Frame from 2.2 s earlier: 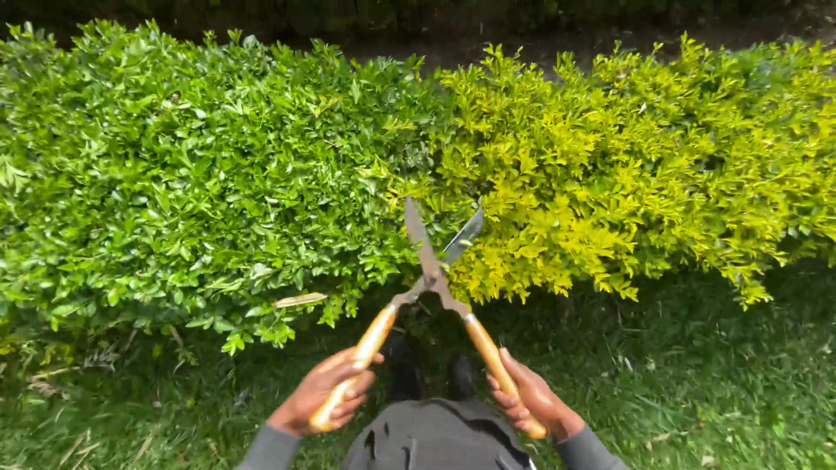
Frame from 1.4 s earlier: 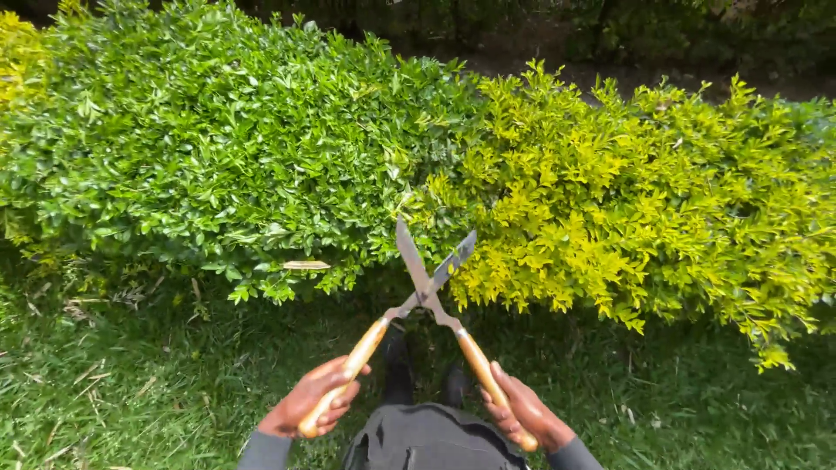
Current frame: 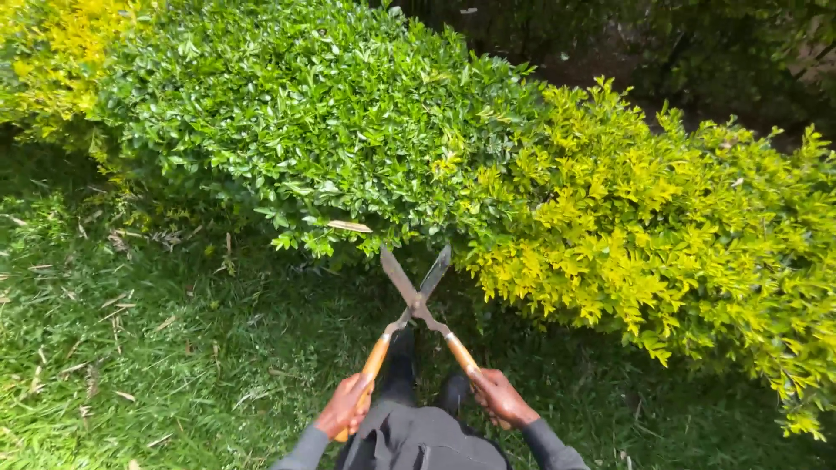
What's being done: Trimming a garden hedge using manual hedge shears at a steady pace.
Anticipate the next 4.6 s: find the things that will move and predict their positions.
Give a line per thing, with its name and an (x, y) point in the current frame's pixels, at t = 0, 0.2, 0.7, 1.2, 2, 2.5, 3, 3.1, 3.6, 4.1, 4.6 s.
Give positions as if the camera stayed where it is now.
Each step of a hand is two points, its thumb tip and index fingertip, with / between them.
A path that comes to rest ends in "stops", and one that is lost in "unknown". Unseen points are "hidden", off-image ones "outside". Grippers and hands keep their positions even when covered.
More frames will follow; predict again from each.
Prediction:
hedge shears with wooden handles: (418, 304) (406, 294) (379, 297) (351, 249) (326, 238) (319, 252) (315, 244) (321, 262) (388, 305) (388, 280) (455, 328)
left hand: (371, 370)/(370, 390) (369, 356)/(373, 378) (349, 358)/(349, 381) (329, 316)/(350, 345) (322, 296)/(348, 316) (320, 313)/(346, 334) (332, 315)/(364, 331) (334, 323)/(365, 344) (343, 360)/(328, 380) (349, 359)/(341, 372) (391, 387)/(388, 389)
right hand: (466, 365)/(479, 387) (451, 350)/(463, 371) (431, 344)/(444, 363) (400, 303)/(410, 320) (344, 282)/(358, 300) (349, 290)/(366, 309) (349, 294)/(367, 312) (358, 302)/(376, 321) (440, 335)/(458, 352) (439, 346)/(448, 361) (503, 412)/(510, 417)

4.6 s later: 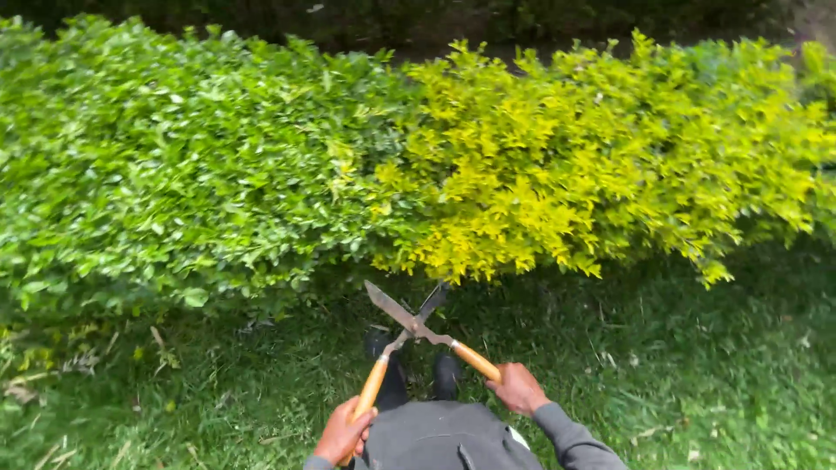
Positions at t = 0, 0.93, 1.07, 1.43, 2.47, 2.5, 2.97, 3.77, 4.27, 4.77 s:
hedge shears with wooden handles: (414, 326) (414, 280) (418, 273) (408, 279) (391, 257) (387, 258) (394, 277) (468, 265) (456, 272) (421, 258)
left hand: (376, 410)/(373, 413) (429, 370)/(427, 377) (414, 374)/(412, 376) (415, 367)/(410, 372) (396, 354)/(389, 357) (405, 349)/(397, 355) (364, 373)/(362, 379) (432, 346)/(430, 316) (417, 346)/(412, 322) (363, 323)/(365, 301)
right hand: (486, 382)/(494, 383) (447, 371)/(455, 382) (461, 364)/(468, 373) (439, 364)/(444, 372) (437, 349)/(444, 358) (429, 347)/(435, 357) unknown

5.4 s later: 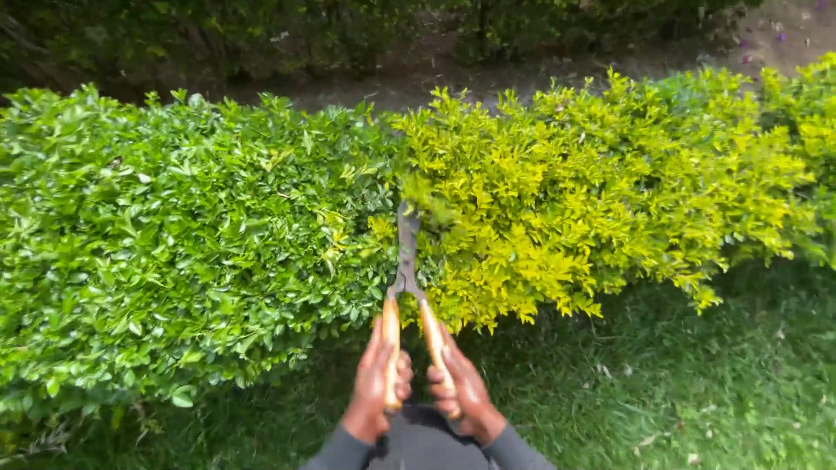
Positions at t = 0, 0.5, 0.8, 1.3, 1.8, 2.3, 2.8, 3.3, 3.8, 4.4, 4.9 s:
hedge shears with wooden handles: (406, 265) (402, 249) (426, 293) (438, 253) (422, 245) (412, 228) (449, 233) (477, 226) (498, 204) (513, 192) (491, 191)
left hand: (393, 341)/(379, 319) (386, 338)/(375, 305) (335, 346)/(355, 315) (371, 320)/(382, 287) (362, 318)/(370, 284) (385, 312)/(379, 280) (435, 298)/(423, 271) (467, 293)/(451, 259) (495, 274)/(473, 250) (495, 267)/(477, 244) (496, 265)/(473, 244)
right hand: (444, 350)/(442, 325) (437, 337)/(440, 310) (510, 370)/(494, 351) (486, 344)/(483, 321) (467, 334)/(467, 309) (441, 317)/(445, 291) (458, 309)/(464, 292) (485, 305)/(490, 288) (517, 283)/(514, 267) (561, 274)/(548, 255) (545, 261)/(531, 244)

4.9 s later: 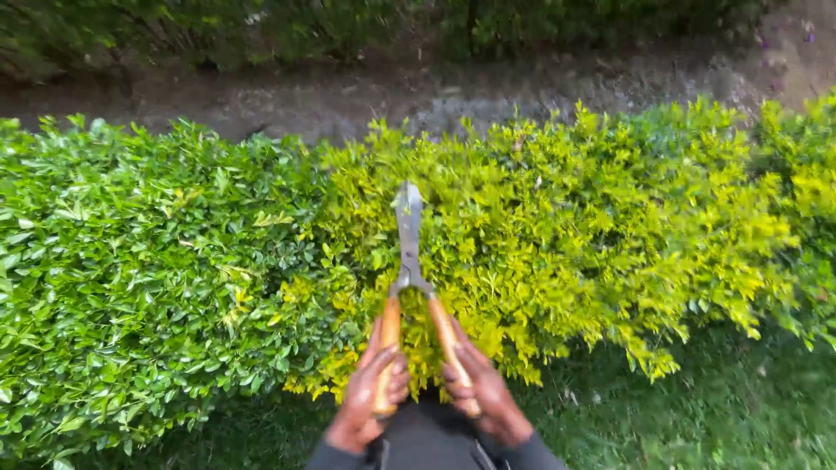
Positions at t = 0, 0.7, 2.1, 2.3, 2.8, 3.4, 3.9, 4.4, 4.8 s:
hedge shears with wooden handles: (409, 257) (395, 283) (413, 230) (412, 238) (368, 231) (349, 196) (374, 179) (379, 190) (414, 188)
left hand: (397, 352)/(385, 315) (347, 383)/(347, 343) (386, 306)/(382, 282) (360, 305)/(367, 276) (301, 310)/(313, 280) (300, 263)/(311, 241) (308, 228)/(330, 215) (302, 228)/(325, 216) (323, 217)/(351, 206)
right hand: (456, 349)/(453, 317) (486, 341)/(468, 315) (475, 300)/(461, 280) (486, 295)/(466, 275) (452, 284)/(436, 267) (402, 258)/(394, 243) (422, 250)/(417, 233) (428, 261)/(423, 245) (451, 275)/(452, 253)

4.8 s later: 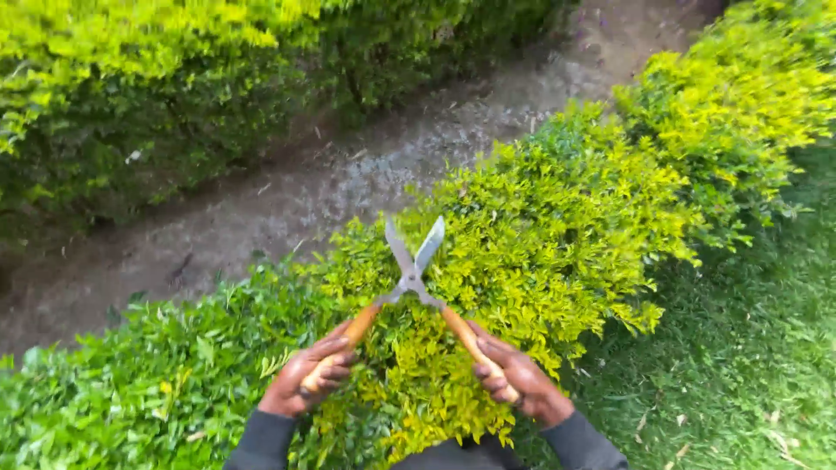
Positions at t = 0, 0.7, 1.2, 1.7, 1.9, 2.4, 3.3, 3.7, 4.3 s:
hedge shears with wooden handles: (411, 278) (373, 288) (390, 297) (413, 313) (451, 336) (483, 316) (572, 387) (587, 378) (570, 362)
left hand: (341, 345)/(358, 319) (308, 364)/(326, 355) (328, 391)/(342, 371) (405, 413)/(410, 402) (375, 414)/(386, 403) (443, 399)/(453, 396) (512, 459)/(498, 425) (568, 467)/(548, 428) (528, 448)/(519, 413)
right hand: (484, 342)/(469, 320) (448, 338)/(431, 319) (469, 365)/(453, 337) (471, 392)/(456, 367) (540, 413)/(520, 384) (546, 405)/(529, 377) (672, 456)/(637, 424) (660, 464)/(630, 428) (658, 434)/(623, 398)

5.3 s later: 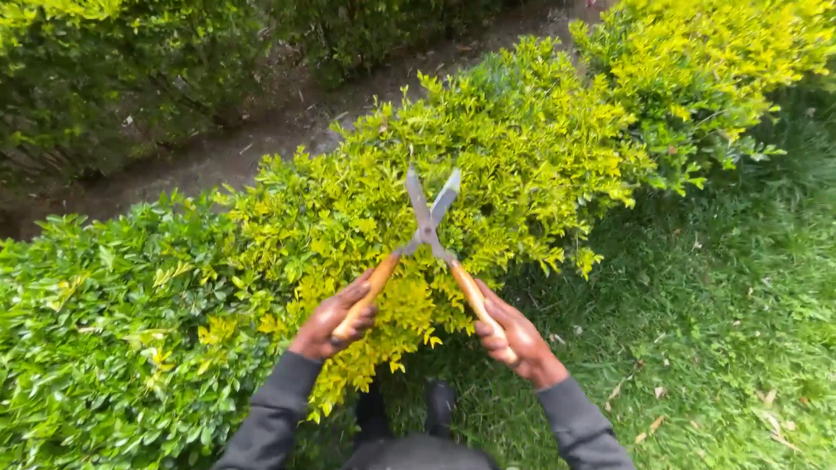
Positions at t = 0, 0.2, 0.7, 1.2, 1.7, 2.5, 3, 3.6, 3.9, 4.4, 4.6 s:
hedge shears with wooden handles: (426, 231) (427, 218) (408, 264) (392, 256) (406, 242) (360, 219) (386, 285) (424, 371) (425, 401) (396, 374) (393, 391)
left hand: (364, 287)/(379, 266) (400, 266)/(408, 257) (338, 327)/(350, 308) (332, 324)/(341, 305) (347, 296)/(361, 278) (361, 271)/(377, 277) (337, 361)/(348, 340) outside/(366, 438) outside/(368, 468) (408, 468)/(388, 438) outside/(365, 464)
right hand: (488, 304)/(477, 281) (466, 284)/(459, 265) (486, 331)/(469, 311) (469, 316)/(452, 295) (474, 303)/(460, 282) (407, 274)/(397, 254) (466, 341)/(449, 318) (528, 428)/(503, 397) (528, 442)/(503, 413) (462, 447)/(453, 414) outside/(458, 433)

